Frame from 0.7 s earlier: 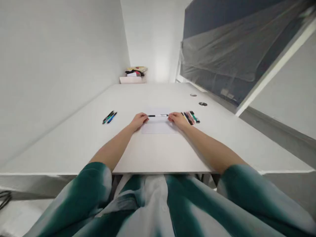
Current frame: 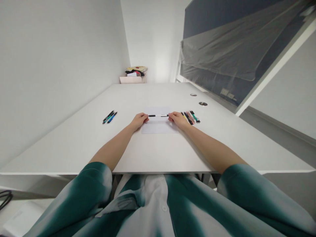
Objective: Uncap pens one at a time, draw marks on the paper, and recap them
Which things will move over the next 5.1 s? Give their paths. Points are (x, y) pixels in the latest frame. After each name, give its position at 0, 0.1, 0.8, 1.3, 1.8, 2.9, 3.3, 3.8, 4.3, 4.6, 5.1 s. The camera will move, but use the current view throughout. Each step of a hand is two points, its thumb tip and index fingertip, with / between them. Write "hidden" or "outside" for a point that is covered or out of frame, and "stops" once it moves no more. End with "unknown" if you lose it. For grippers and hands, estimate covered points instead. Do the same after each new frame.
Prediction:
right hand: (166, 113)/(169, 118) (167, 113)/(169, 118) (166, 112)/(169, 119) (166, 112)/(168, 119) (166, 113)/(169, 118) (163, 120)/(161, 123) (163, 120)/(162, 123) (161, 122)/(159, 118) stops

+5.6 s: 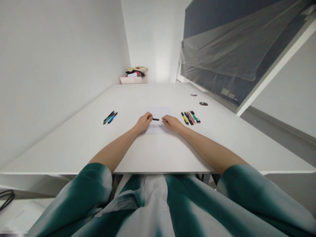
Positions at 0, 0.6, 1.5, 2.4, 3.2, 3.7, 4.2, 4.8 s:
white pen with black grip: (161, 120) (161, 119) (162, 118) (164, 116) (165, 116) (163, 118) (170, 115) (165, 119)
small pen tip cone: hidden hidden (151, 117) hidden hidden (149, 124) stops
thin ink refill: hidden hidden hidden (154, 114) (155, 114) (153, 117) (145, 112) (156, 119)
left hand: (152, 118)/(153, 119) (152, 118)/(153, 118) (151, 118)/(152, 116) (147, 118)/(149, 117) (153, 121)/(150, 120) (149, 117)/(151, 118) (140, 115)/(142, 114) (151, 121)/(153, 121)
right hand: (162, 121)/(160, 121) (162, 121)/(161, 121) (163, 120)/(162, 120) (166, 118)/(165, 118) (166, 118)/(165, 118) (166, 119)/(164, 119) (174, 117)/(170, 115) (167, 120)/(164, 116)

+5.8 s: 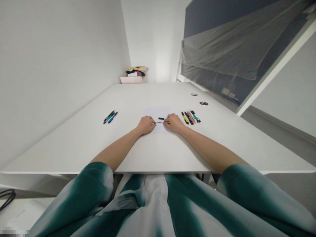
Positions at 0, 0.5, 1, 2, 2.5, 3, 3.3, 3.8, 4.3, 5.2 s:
left hand: (154, 125)/(155, 125) (144, 120)/(145, 120) (144, 120)/(146, 120) (144, 120)/(146, 119) (144, 120)/(145, 120) (152, 123)/(153, 123) stops
right hand: (165, 122)/(164, 123) (171, 119)/(170, 120) (171, 119)/(170, 120) (171, 119)/(170, 119) (171, 119)/(169, 119) (165, 121)/(164, 122) (164, 123)/(163, 123) stops

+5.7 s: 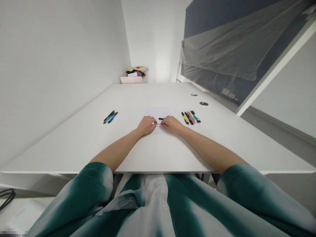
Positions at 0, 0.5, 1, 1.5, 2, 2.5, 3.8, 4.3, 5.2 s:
small pen tip cone: hidden (149, 123) (152, 121) (154, 122) (155, 123) (156, 122) (157, 123) (155, 121) (150, 120)
left hand: (156, 124)/(157, 125) (150, 126)/(151, 124) (152, 123)/(153, 123) (154, 124)/(155, 124) (155, 124)/(156, 124) (154, 124)/(157, 123) (157, 124)/(159, 125) (154, 123)/(156, 123) (150, 121)/(151, 122)
right hand: (162, 125)/(160, 125) (164, 124)/(162, 125) (164, 124)/(162, 125) (164, 124)/(162, 125) (163, 124)/(161, 125) (163, 124)/(161, 125) (162, 124)/(160, 125) (163, 119)/(162, 120) (168, 120)/(166, 120)

